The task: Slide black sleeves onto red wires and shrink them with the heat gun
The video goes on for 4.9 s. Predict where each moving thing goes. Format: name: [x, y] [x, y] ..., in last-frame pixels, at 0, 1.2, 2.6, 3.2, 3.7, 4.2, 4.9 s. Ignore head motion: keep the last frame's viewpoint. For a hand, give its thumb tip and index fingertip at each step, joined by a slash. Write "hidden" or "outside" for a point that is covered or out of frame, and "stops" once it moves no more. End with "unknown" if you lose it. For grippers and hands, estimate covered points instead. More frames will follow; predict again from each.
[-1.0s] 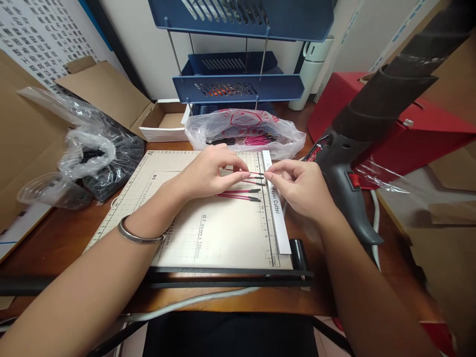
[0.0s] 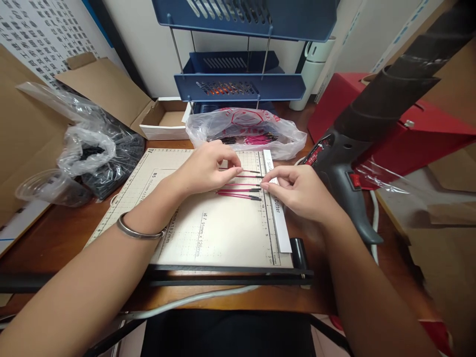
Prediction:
red wire with black sleeve: [245, 172] [255, 169] [257, 164] [259, 165] [260, 168] [259, 160] [255, 170]
left hand: [241, 167]/[238, 172] [252, 169]/[255, 173] [253, 170]/[261, 170] [258, 172]/[264, 165] [259, 173]/[262, 168] [257, 160]/[251, 170] [253, 170]/[254, 167]
right hand: [263, 183]/[263, 188] [261, 176]/[260, 167] [264, 167]/[265, 171] [260, 167]/[263, 171] [261, 169]/[263, 173] [266, 165]/[268, 170] [262, 172]/[265, 177]

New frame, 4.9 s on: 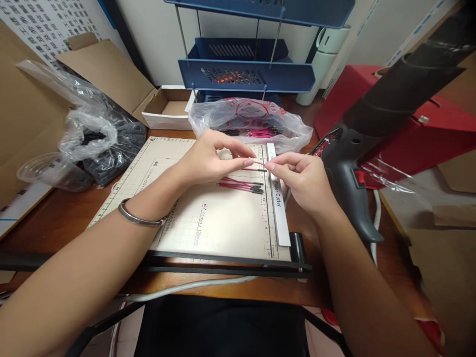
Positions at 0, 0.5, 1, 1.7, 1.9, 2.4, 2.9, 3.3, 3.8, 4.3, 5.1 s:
red wire with black sleeve: [257, 163] [257, 163] [248, 174] [251, 173] [251, 174] [250, 173] stops
red wire with black sleeve: [244, 181] [244, 181] [244, 181] [244, 181] [244, 181] [244, 181] [244, 181] [243, 181] [253, 171] stops
left hand: [256, 163]/[256, 160] [254, 164]/[254, 166] [249, 163]/[243, 167] [245, 172]/[242, 174] [245, 172]/[242, 174] [243, 171]/[241, 174] [241, 169]/[239, 173] [245, 167]/[243, 169] [253, 170]/[248, 175] [252, 168]/[252, 173] [252, 165]/[254, 169]
right hand: [264, 166]/[267, 171] [265, 165]/[265, 170] [265, 170]/[262, 167] [273, 168]/[267, 168] [272, 168]/[267, 168] [270, 169]/[265, 169] [266, 173]/[261, 175] [262, 182]/[257, 185] [265, 170]/[261, 172] [259, 173]/[255, 170] [263, 171]/[260, 169]

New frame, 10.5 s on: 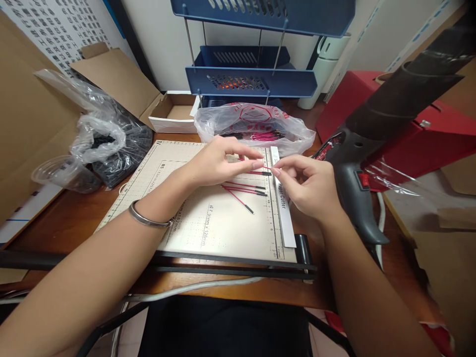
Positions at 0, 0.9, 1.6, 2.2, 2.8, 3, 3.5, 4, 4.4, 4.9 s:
red wire with black sleeve: [263, 167] [254, 172] stops
red wire with black sleeve: [247, 185] [247, 185] [247, 185] [246, 186] [255, 173] [256, 171] stops
left hand: [263, 162]/[262, 163] [246, 176]/[243, 179] [246, 174]/[242, 177] [252, 169]/[244, 170] [256, 172]/[253, 175] [256, 170]/[254, 174] [260, 171]/[258, 175] stops
right hand: [273, 170]/[271, 173] [275, 171]/[269, 172] [265, 184]/[261, 187] [265, 185]/[260, 189] [269, 172]/[267, 172] [264, 175]/[262, 169] [266, 173]/[265, 175] stops

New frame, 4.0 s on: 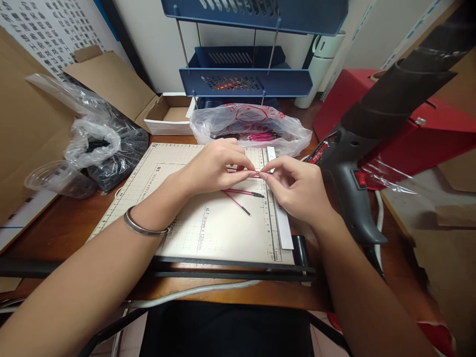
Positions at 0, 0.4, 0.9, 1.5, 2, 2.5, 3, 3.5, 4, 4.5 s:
left hand: [256, 171]/[255, 176] [254, 171]/[255, 176] [256, 171]/[257, 175] [256, 171]/[257, 175] [256, 170]/[260, 175] [257, 173]/[259, 173] [255, 169]/[261, 172] [253, 170]/[260, 172] [253, 167]/[244, 176] [247, 145]/[242, 161]

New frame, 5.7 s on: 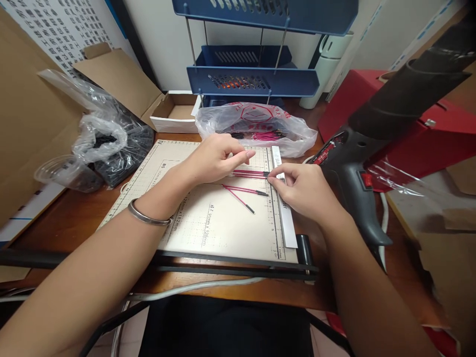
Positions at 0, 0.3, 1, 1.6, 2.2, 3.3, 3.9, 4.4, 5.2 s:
red wire with black sleeve: [247, 189] [247, 189] [245, 191] [258, 169] [259, 166] [262, 170] [262, 169] [262, 166] [262, 163]
left hand: [256, 154]/[247, 168] [256, 155]/[247, 168] [255, 156]/[246, 169] [258, 172]/[258, 177] [257, 168]/[258, 174] [260, 171]/[264, 174] [260, 168]/[264, 173] [258, 166]/[262, 172] [254, 162]/[254, 166]
right hand: [272, 181]/[267, 182] [268, 179]/[265, 182] [261, 194]/[259, 197] [270, 174]/[267, 170] [269, 171]/[264, 172] [271, 171]/[264, 175] [270, 173]/[265, 175] [269, 172]/[263, 174] [276, 168]/[271, 170]

